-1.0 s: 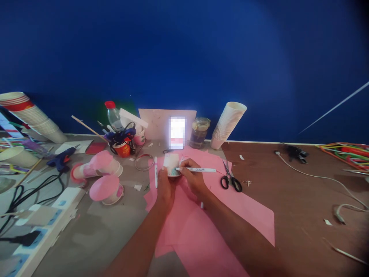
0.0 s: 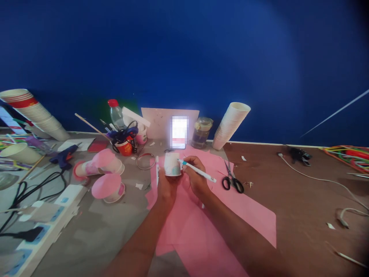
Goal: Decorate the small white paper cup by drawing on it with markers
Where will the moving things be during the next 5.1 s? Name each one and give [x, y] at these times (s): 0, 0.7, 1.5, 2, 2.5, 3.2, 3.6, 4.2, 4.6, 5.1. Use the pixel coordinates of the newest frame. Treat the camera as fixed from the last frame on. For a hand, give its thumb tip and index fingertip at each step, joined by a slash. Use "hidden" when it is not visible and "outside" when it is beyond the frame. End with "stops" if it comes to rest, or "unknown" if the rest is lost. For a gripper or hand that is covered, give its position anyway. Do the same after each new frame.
right hand: [183, 166]/[185, 162] [182, 170]/[182, 168] [181, 172]/[181, 171] [180, 173]/[181, 172] [182, 171]/[182, 170] [179, 174]/[180, 172] [181, 171]/[182, 169] [180, 172]/[182, 170] [181, 170]/[182, 169] [182, 168]/[183, 167]

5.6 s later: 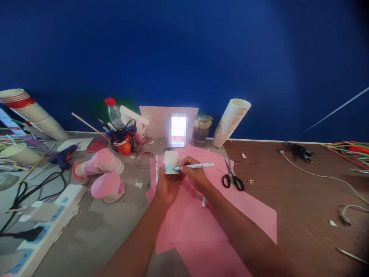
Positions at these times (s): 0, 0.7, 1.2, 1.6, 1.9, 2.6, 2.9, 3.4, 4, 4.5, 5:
right hand: [180, 169]/[181, 167] [183, 165]/[185, 165] [183, 166]/[184, 165] [184, 166]/[185, 165] [180, 168]/[182, 167] [178, 172]/[180, 170] [179, 169]/[181, 169] [180, 168]/[181, 168] [178, 172]/[180, 171] [178, 171]/[180, 171] [189, 161]/[185, 159]

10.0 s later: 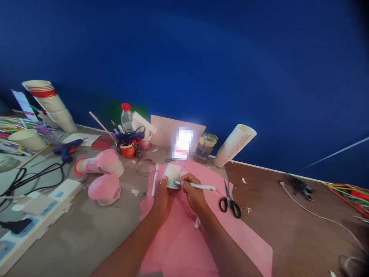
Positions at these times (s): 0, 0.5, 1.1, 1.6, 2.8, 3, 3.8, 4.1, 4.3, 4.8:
right hand: [181, 182]/[180, 183] [182, 180]/[182, 181] [182, 181]/[180, 182] [181, 181]/[180, 182] [181, 181]/[180, 182] [182, 180]/[180, 181] [179, 183]/[178, 184] [185, 179]/[184, 177] [184, 177]/[184, 174] [181, 181]/[182, 183]

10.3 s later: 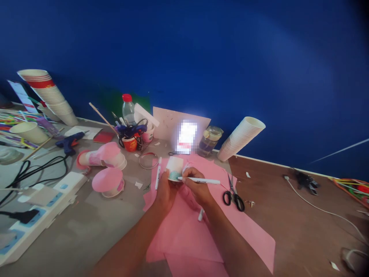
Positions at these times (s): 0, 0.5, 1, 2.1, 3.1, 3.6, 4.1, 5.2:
white marker with blue tip: [200, 180] [198, 182] [201, 180] [195, 187] [203, 178] stops

